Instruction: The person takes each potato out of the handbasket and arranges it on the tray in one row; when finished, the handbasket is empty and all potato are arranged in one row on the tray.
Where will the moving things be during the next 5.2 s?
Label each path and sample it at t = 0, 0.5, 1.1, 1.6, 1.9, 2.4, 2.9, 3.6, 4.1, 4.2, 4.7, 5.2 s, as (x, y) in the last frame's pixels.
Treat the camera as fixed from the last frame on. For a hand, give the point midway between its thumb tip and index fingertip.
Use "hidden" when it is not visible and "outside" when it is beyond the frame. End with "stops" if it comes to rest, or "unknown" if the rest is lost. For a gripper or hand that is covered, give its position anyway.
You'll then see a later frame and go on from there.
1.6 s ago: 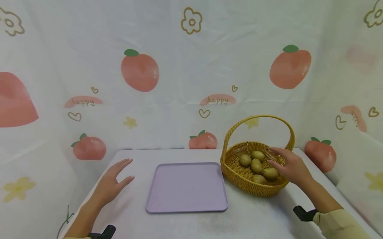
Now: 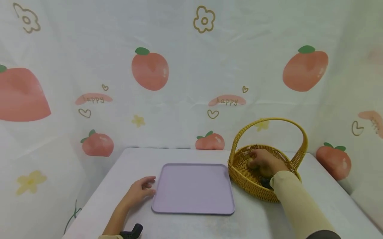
yellow-brown potato: (252, 163) (253, 166) (252, 160) (255, 157) (251, 158) (226, 165) (200, 173) (170, 186) (163, 187) stops
right hand: (248, 164) (249, 163) (250, 161) (252, 157) (248, 158) (223, 166) (196, 175) (167, 187) (160, 187) (160, 187) (177, 183) (205, 170)

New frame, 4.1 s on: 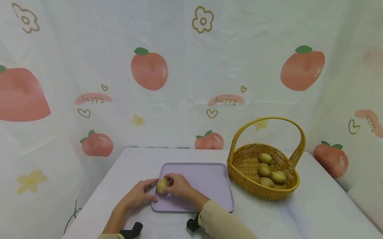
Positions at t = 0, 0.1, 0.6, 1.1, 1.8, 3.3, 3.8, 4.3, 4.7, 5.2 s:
yellow-brown potato: (265, 158) (265, 158) (265, 158) (265, 158) hidden (263, 158) (260, 152) (252, 155) (233, 162) (202, 176)
right hand: (160, 186) (160, 186) (177, 182) (204, 169) (242, 155) (257, 160) (257, 153) (247, 156) (227, 164) (195, 178)

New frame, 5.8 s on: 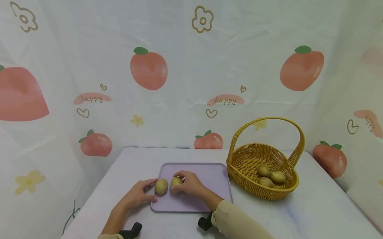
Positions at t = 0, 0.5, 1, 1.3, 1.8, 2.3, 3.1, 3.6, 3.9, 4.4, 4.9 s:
yellow-brown potato: (263, 171) (263, 171) (263, 171) (263, 171) (263, 171) (263, 171) (263, 169) (253, 161) (243, 167) (216, 180) (191, 189)
right hand: (170, 185) (168, 184) (185, 177) (203, 170) (236, 157) (251, 158) (257, 167) (247, 161) (239, 167) (212, 182) (187, 189)

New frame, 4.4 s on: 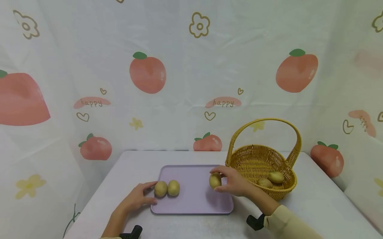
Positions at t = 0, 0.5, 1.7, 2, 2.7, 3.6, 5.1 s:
yellow-brown potato: (215, 181) (191, 190) (185, 189) stops
brownish potato: (265, 183) (265, 183) (265, 183) (265, 183) (265, 183) (260, 172) (201, 187)
right hand: (211, 183) (186, 191) (203, 174) (222, 169) (254, 177) (255, 173) (196, 189)

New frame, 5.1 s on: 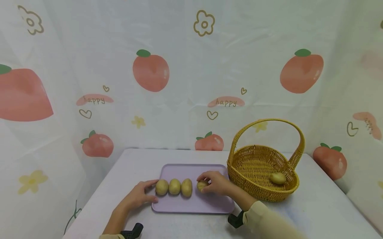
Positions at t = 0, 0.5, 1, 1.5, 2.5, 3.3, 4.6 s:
yellow-brown potato: (278, 178) (278, 178) (278, 178) (278, 178) (278, 178) (273, 174) (215, 181)
right hand: (198, 188) (193, 187) (205, 180) (233, 167) (265, 176) (266, 175) (210, 182)

